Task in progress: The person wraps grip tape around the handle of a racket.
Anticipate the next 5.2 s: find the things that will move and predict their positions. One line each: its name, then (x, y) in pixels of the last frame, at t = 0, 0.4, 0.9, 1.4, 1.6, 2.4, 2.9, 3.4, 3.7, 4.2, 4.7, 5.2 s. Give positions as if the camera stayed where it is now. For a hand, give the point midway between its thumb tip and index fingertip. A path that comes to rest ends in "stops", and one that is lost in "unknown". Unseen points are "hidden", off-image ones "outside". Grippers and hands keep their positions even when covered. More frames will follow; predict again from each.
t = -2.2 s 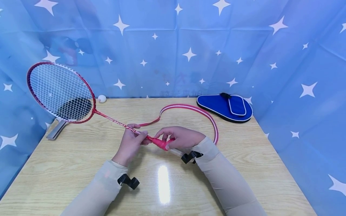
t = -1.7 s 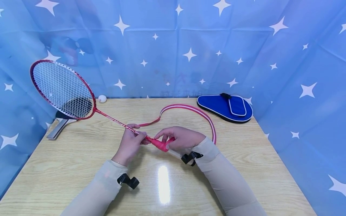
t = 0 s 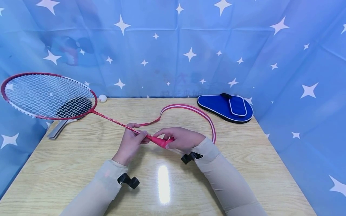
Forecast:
pink grip tape: (201, 111) (201, 111) (201, 111) (200, 111) (200, 111) (198, 110) (197, 110) (197, 110) stops

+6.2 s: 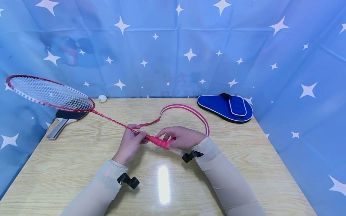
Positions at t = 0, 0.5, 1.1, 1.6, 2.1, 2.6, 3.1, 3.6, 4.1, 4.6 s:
red and white badminton racket: (92, 110) (94, 106) (93, 103) (93, 104) (94, 101) (93, 103) stops
left hand: (146, 130) (148, 130) (153, 131) (154, 133) (155, 134) (158, 136) stops

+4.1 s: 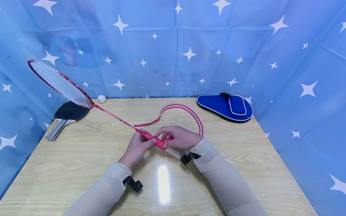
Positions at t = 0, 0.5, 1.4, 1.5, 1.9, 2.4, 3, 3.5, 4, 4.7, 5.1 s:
red and white badminton racket: (94, 104) (91, 104) (91, 104) (91, 104) (92, 103) (93, 101) (96, 97) stops
left hand: (157, 138) (157, 138) (157, 138) (157, 138) (158, 139) (156, 134) stops

